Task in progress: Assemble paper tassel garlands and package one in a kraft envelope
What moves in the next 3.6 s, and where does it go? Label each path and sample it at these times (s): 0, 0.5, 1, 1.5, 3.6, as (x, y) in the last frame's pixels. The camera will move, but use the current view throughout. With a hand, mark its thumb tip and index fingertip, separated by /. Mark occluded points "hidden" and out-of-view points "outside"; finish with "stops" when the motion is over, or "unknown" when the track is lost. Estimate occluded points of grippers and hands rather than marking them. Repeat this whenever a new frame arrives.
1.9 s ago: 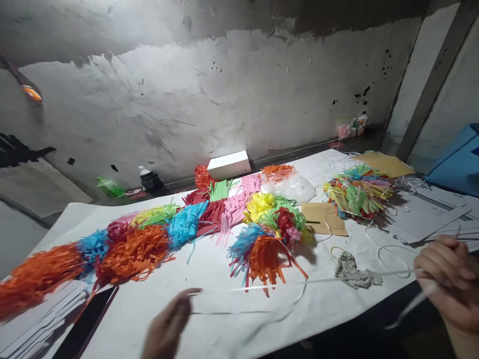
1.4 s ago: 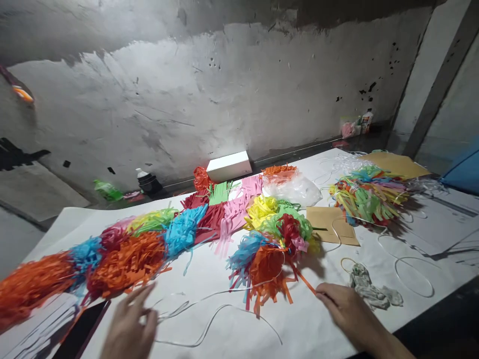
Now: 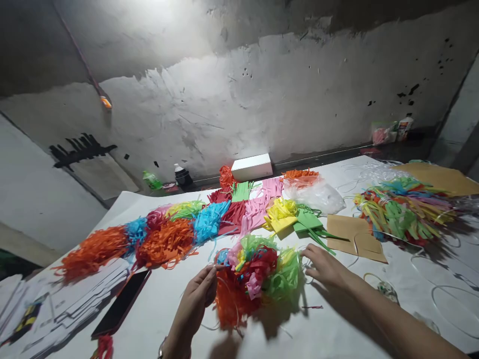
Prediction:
multicolored paper tassel garland: (254, 277) (241, 277) (258, 291) (256, 295) outside
white ribbon string: (305, 279) (322, 284) (326, 292) (330, 275) outside
left hand: (218, 267)/(223, 270) (197, 264)/(203, 264) (227, 271)/(233, 275) (221, 276)/(229, 277) outside
right hand: (311, 271)/(299, 259) (322, 246)/(324, 258) unknown

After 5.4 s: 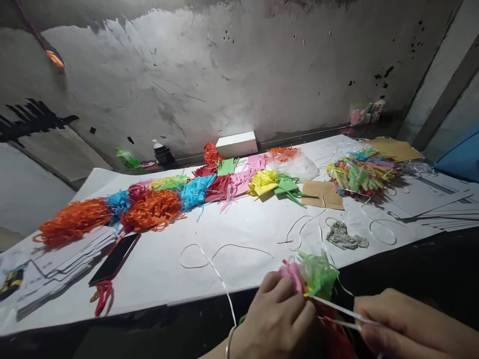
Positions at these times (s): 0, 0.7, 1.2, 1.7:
multicolored paper tassel garland: (311, 294) (310, 298) (211, 283) (273, 313)
white ribbon string: (337, 311) (343, 310) (327, 304) (344, 358)
left hand: (318, 317)/(315, 321) (307, 307)/(320, 316) (186, 258)/(190, 258) (293, 311)/(301, 324)
right hand: (360, 336)/outside (372, 310)/(390, 347) unknown

